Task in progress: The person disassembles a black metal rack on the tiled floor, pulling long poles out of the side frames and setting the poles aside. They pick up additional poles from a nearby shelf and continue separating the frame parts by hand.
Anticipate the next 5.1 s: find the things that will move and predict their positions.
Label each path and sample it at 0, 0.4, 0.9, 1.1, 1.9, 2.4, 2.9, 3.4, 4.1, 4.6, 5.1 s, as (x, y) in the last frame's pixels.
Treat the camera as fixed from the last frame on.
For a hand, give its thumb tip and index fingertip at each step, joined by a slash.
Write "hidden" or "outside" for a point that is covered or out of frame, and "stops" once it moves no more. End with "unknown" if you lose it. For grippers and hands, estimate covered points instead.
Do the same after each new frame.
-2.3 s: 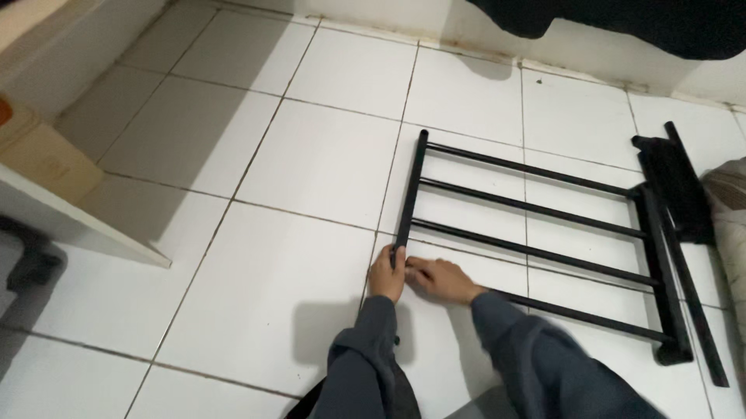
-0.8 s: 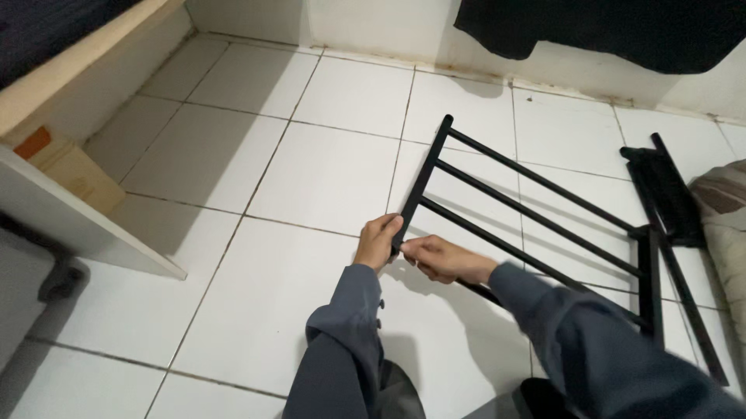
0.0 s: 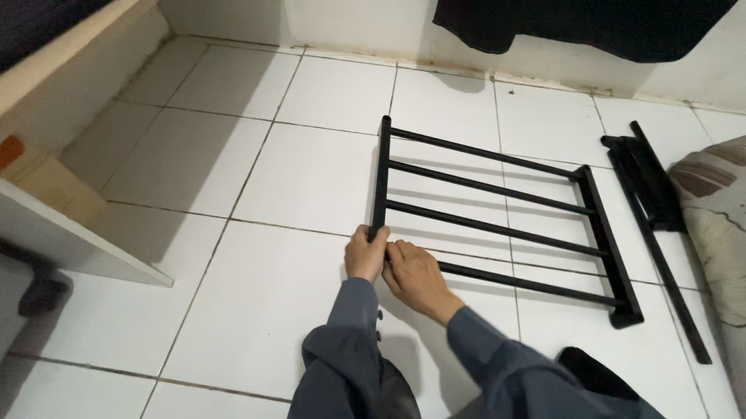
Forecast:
black metal rack frame: (495, 215) (501, 212) (480, 213) (477, 210) (493, 213) (504, 184) (502, 181) (496, 178) (500, 188) (504, 191) (511, 194)
black metal pole: (501, 278) (504, 282) (485, 282) (479, 282) (484, 289) (524, 249) (523, 248) (513, 251) (407, 236) (508, 269) (474, 264)
left hand: (385, 229)/(375, 235) (386, 217)/(384, 228) (366, 219)/(363, 231) (362, 229)/(356, 239) (375, 214)/(366, 211) (399, 209)/(387, 201) (387, 201)/(389, 196) (381, 204)/(385, 199) (381, 210)/(376, 198) (384, 202)/(375, 187) (385, 214)/(383, 197)
right hand: (383, 263)/(390, 253) (382, 252)/(384, 256) (395, 271)/(407, 255) (390, 254)/(407, 276) (395, 262)/(402, 256) (401, 237)/(401, 218) (390, 236)/(399, 220) (385, 242)/(392, 225) (386, 255)/(402, 248) (380, 243)/(389, 221) (383, 256)/(392, 254)

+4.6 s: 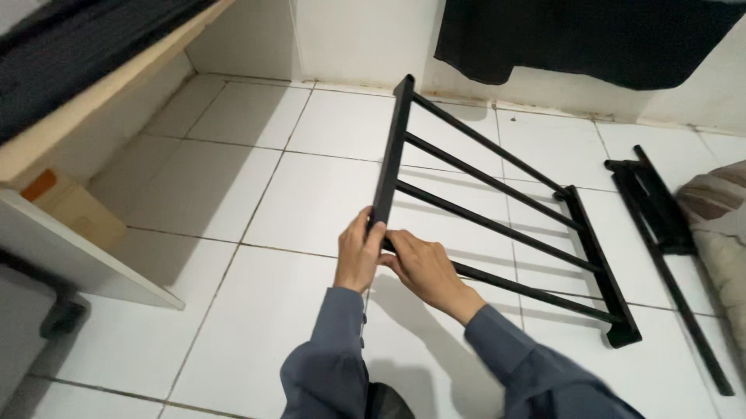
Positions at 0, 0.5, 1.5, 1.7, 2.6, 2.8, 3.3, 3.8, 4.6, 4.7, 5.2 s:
black metal rack frame: (495, 207) (503, 210) (449, 229) (442, 234) (407, 254) (399, 259) (410, 264) (447, 232) (454, 227) stops
black metal pole: (501, 283) (469, 279) (444, 294) (433, 295) (411, 338) (402, 353) (416, 350) (434, 310) (442, 304) (443, 303) (438, 308)
left hand: (381, 219)/(373, 205) (382, 231)/(380, 214) (382, 272)/(367, 250) (531, 332)/(524, 299) (569, 335)/(555, 332) (574, 337)/(557, 344) (580, 333)/(568, 327) (587, 338)/(579, 342) (595, 333)/(584, 317) (598, 336)/(586, 318) (596, 341)/(590, 342)
right hand: (377, 258)/(386, 238) (380, 271)/(390, 270) (590, 308)/(603, 310) (573, 287)/(570, 314) (565, 288)/(559, 310) (567, 290)/(563, 313) (579, 285)/(571, 308) (600, 295)/(587, 316) (610, 286)/(596, 307) (613, 284)/(597, 303) (610, 297)/(599, 315)

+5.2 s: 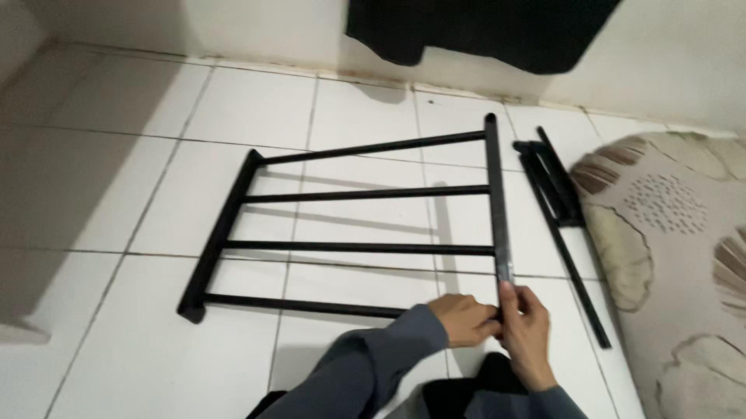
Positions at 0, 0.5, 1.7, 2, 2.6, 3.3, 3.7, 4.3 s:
black metal rack frame: (364, 223) (406, 235) (440, 195) (435, 235) (415, 260) (402, 243) (414, 246) (406, 234)
black metal pole: (350, 310) (411, 316) (494, 80) (606, 190) (481, 197) (470, 174) (465, 182) (472, 179)
left hand: (497, 327)/(494, 327) (366, 275)/(360, 243) (287, 213)/(274, 196) (290, 224)/(279, 192) (263, 126)/(276, 148) (257, 140)/(267, 155) (254, 133)/(270, 145) (257, 139)/(275, 148)
right hand: (508, 284)/(501, 301) (538, 276)/(534, 295) (647, 141)/(713, 114) (357, 117)/(356, 99) (266, 204)/(284, 193) (255, 188)/(267, 183) (278, 189)/(282, 165) (275, 182)/(291, 179)

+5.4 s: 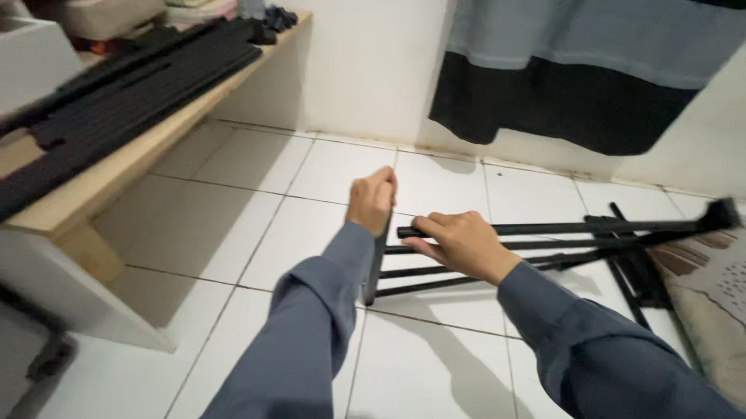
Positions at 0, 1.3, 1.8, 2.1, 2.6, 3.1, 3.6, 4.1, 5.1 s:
black metal rack frame: (507, 262) (455, 269) (430, 256) (415, 257) (405, 262) (395, 262) (398, 258) (401, 259) (391, 264)
black metal pole: (548, 228) (442, 217) (422, 205) (407, 209) (390, 213) (393, 210) (387, 207) (377, 203) (390, 203)
left hand: (385, 182)/(392, 193) (443, 226)/(421, 209) (429, 216)/(398, 206) (490, 235)/(493, 209) (547, 237)/(520, 232) (608, 252)/(601, 223) (583, 236)/(562, 233) (574, 238)/(549, 224) (551, 246)/(550, 210)
right hand: (408, 243)/(420, 229) (452, 238)/(469, 214) (645, 179)/(628, 187) (606, 180)/(594, 197) (608, 182)/(597, 205) (609, 180)/(598, 201) (600, 180)/(585, 201) (598, 170)/(587, 192) (609, 173)/(593, 195)

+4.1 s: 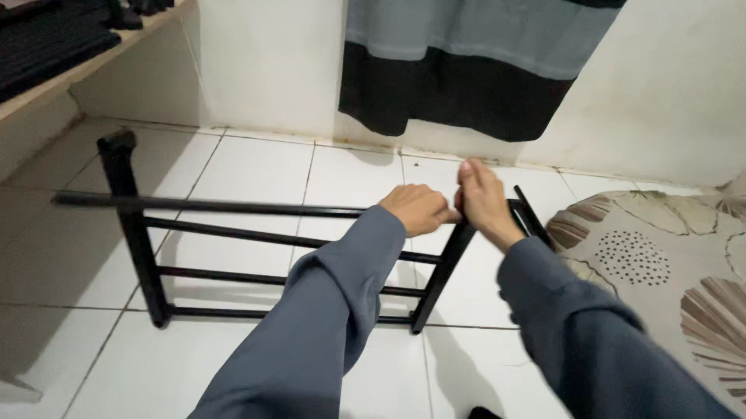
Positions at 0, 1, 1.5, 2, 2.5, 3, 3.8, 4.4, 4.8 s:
black metal rack frame: (291, 265) (284, 271) (283, 270) (284, 266) (285, 275) (283, 283) (294, 292) (311, 269) (304, 267)
black metal pole: (262, 208) (273, 207) (274, 207) (279, 207) (252, 208) (367, 208) (635, 157) (537, 282) (533, 276)
left hand: (457, 228)/(437, 217) (436, 238)/(434, 203) (441, 245)/(451, 211) (421, 230)/(427, 205) (418, 215)/(410, 211) (381, 93)/(399, 112) (389, 265)/(400, 251) (372, 252)/(389, 234) (370, 253)/(385, 240)
right hand: (469, 162)/(464, 184) (479, 165)/(469, 187) (476, 170)/(468, 188) (473, 168)/(464, 189) (469, 168)/(461, 188) (463, 175)/(448, 181) (632, 130)/(628, 130) (531, 291)/(539, 279) (527, 285)/(532, 272)

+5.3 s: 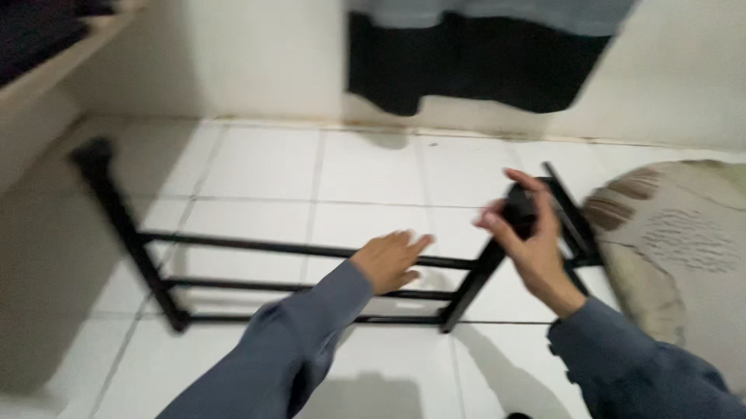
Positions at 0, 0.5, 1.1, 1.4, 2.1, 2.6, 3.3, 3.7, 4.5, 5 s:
black metal rack frame: (305, 285) (344, 299) (379, 298) (381, 287) (398, 311) (401, 314) (401, 309) (388, 316) (409, 295) (414, 305)
left hand: (415, 280)/(427, 244) (184, 189)/(136, 155) (241, 190)/(235, 189) (246, 196)/(241, 193) (245, 206)/(242, 200) (249, 209)/(247, 206) (248, 206)/(247, 202) (250, 194)/(250, 192) (264, 181)/(266, 185) (264, 184)/(266, 186)
right hand: (501, 222)/(508, 185) (536, 206)/(549, 169) (259, 285)/(265, 266) (265, 270)/(279, 275) (278, 275)/(282, 276) (293, 277)/(292, 275) (269, 276)/(284, 273) (290, 265)/(293, 281) (286, 275)/(289, 252) (294, 268)/(297, 252)

